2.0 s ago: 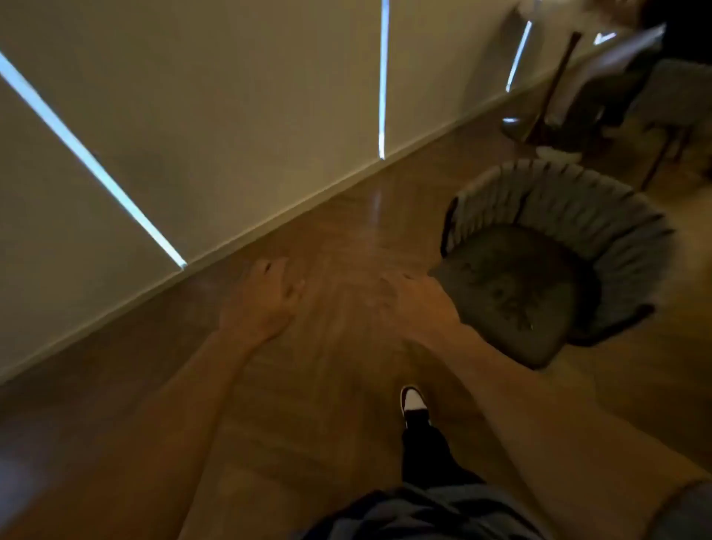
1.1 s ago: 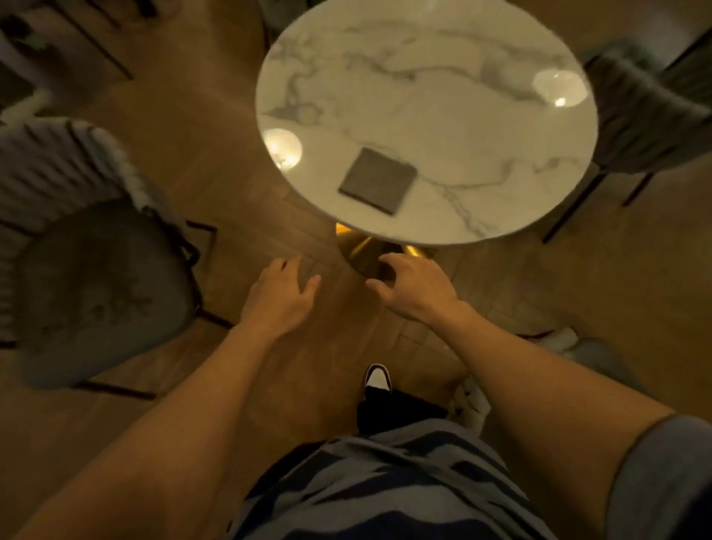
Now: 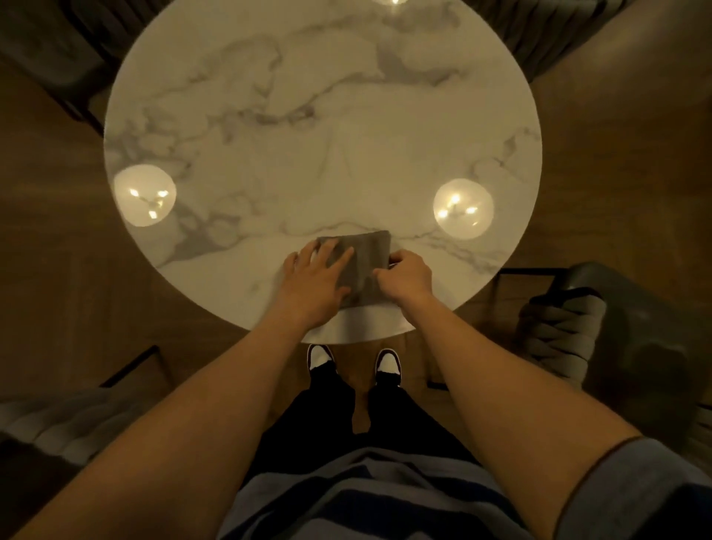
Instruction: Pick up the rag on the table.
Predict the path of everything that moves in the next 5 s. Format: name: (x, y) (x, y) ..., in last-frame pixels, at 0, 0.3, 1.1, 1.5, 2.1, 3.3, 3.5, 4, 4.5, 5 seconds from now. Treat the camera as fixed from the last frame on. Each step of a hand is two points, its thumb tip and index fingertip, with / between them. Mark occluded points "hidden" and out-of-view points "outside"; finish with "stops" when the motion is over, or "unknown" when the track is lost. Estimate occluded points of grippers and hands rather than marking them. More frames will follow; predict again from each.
gray cloth rag: (358, 267) (341, 269) (337, 262) (338, 269) (336, 270) (315, 295) (316, 321) (331, 453) outside outside
left hand: (351, 286)/(350, 244) (318, 255)/(319, 248) (319, 261)/(317, 250) (319, 262)/(326, 245) (342, 282)/(342, 247) (299, 273)/(314, 270) (299, 300)/(314, 294) (323, 443)/(330, 428) outside outside
right hand: (376, 272)/(380, 266) (355, 270)/(360, 258) (325, 282)/(324, 279) (344, 302)/(336, 299) (346, 286)/(350, 288) (319, 277)/(317, 283) (315, 304)/(317, 298) (328, 442)/(329, 441) outside outside

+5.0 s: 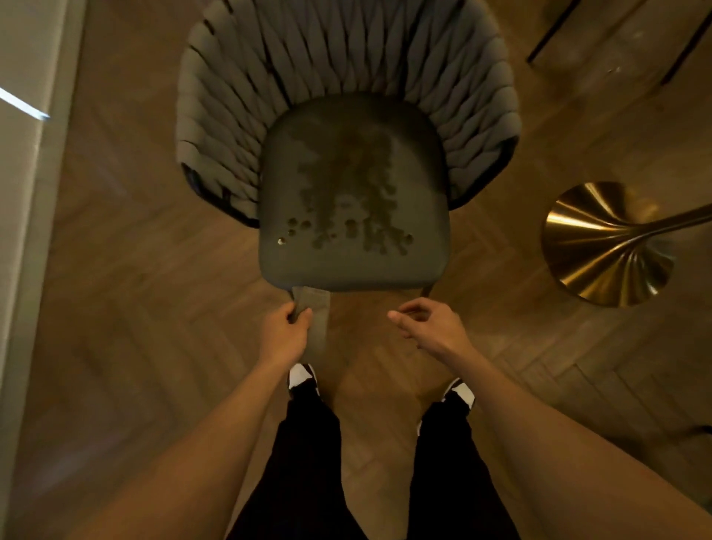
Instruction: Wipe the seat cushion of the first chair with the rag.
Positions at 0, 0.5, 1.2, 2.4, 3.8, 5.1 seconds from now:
gray cloth rag: (314, 318) (259, 282) (355, 279) (384, 270) (325, 263) (386, 261)
left hand: (308, 312)/(307, 325) (258, 291)/(261, 298) (356, 288)/(350, 276) (381, 273)/(377, 266) (326, 274)/(321, 263) (378, 273)/(379, 249)
right hand: (386, 312)/(395, 314) (434, 256)/(450, 254) (449, 243)/(446, 249) (428, 259)/(450, 247) (445, 246)/(450, 247) (435, 249)/(448, 244)

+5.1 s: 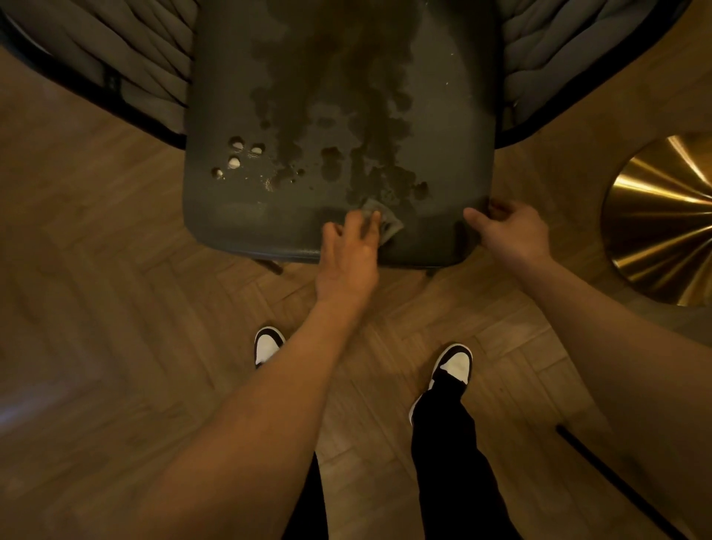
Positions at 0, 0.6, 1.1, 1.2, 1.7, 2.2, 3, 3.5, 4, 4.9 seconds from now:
gray cloth rag: (382, 222) (206, 203) (204, 199) (230, 200) (399, 206) (474, 208) (267, 188) (167, 178) (252, 162) (486, 187)
left hand: (366, 241)/(372, 201) (195, 228)/(193, 207) (206, 221)/(204, 202) (229, 220)/(228, 199) (394, 223)/(392, 193) (478, 223)/(477, 208) (253, 212)/(256, 179) (159, 188)/(160, 192) (249, 181)/(250, 161) (492, 216)/(492, 189)
right hand: (464, 209)/(485, 203) (449, 215)/(486, 201) (467, 187)/(478, 201) (482, 178)/(475, 209) (508, 175)/(481, 211) (498, 188)/(480, 213) (445, 197)/(483, 182) (444, 199)/(484, 183) (472, 162)/(475, 185) (540, 125)/(493, 185)

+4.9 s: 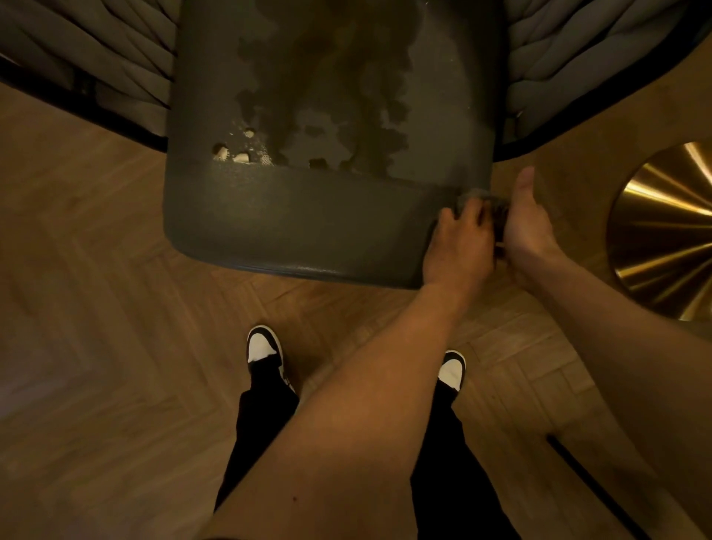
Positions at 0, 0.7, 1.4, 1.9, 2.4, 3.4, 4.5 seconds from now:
gray cloth rag: (481, 206) (321, 173) (172, 150) (219, 142) (375, 151) (394, 151) (210, 115)
left hand: (485, 238)/(487, 207) (304, 193)/(309, 155) (158, 175)/(163, 149) (213, 161)/(212, 134) (367, 179)/(366, 138) (376, 171)/(388, 134) (209, 139)/(204, 115)
right hand: (537, 150)/(489, 202) (429, 188)/(473, 185) (431, 191)/(481, 187) (463, 134)/(474, 182) (514, 121)/(475, 153) (456, 144)/(473, 149) (482, 84)/(486, 138)

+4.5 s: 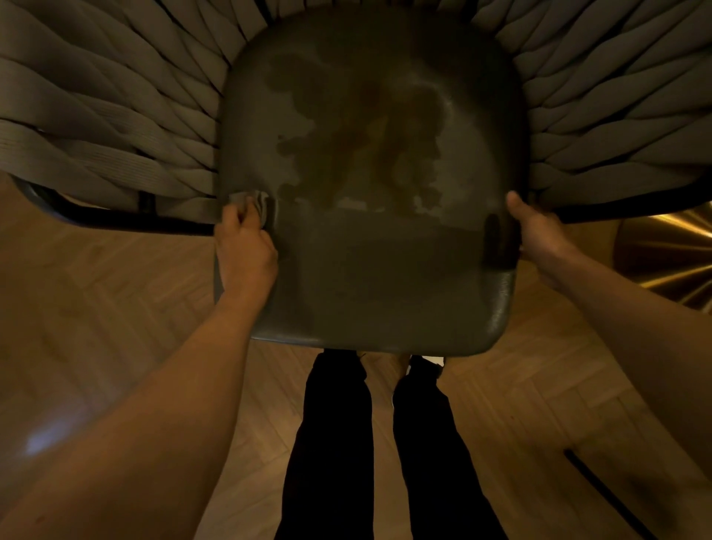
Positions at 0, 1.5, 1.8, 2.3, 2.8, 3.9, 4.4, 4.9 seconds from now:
gray cloth rag: (253, 206) (403, 203) (313, 197) (223, 186) (330, 183) (449, 188) (287, 168) (231, 157)
left hand: (253, 230)/(246, 205) (381, 223)/(395, 187) (295, 224)/(301, 196) (221, 218)/(216, 203) (331, 210)/(327, 175) (432, 209)/(443, 173) (268, 198)/(271, 179) (231, 196)/(221, 173)
right hand: (512, 184)/(508, 207) (470, 194)/(505, 186) (469, 196)/(504, 189) (472, 191)/(504, 188) (541, 151)/(521, 179) (481, 169)/(501, 169) (466, 174)/(505, 161) (468, 172)/(499, 162)

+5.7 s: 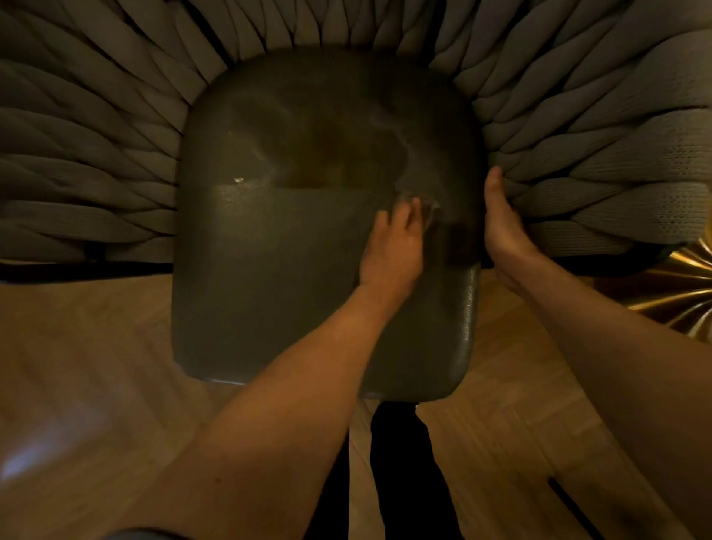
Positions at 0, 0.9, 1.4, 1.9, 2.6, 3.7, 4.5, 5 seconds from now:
gray cloth rag: (424, 212) (349, 197) (206, 190) (226, 177) (453, 187) (222, 170) (269, 150) (463, 164)
left hand: (407, 233)/(411, 204) (331, 217)/(337, 191) (192, 218)/(194, 203) (221, 204)/(219, 175) (443, 211)/(447, 174) (202, 193)/(208, 176) (265, 182)/(264, 142) (454, 186)/(459, 150)
right hand: (498, 166)/(492, 176) (427, 196)/(471, 181) (423, 203)/(476, 183) (470, 155)/(475, 177) (492, 147)/(479, 174) (418, 176)/(485, 148) (491, 115)/(483, 155) (514, 103)/(476, 155)

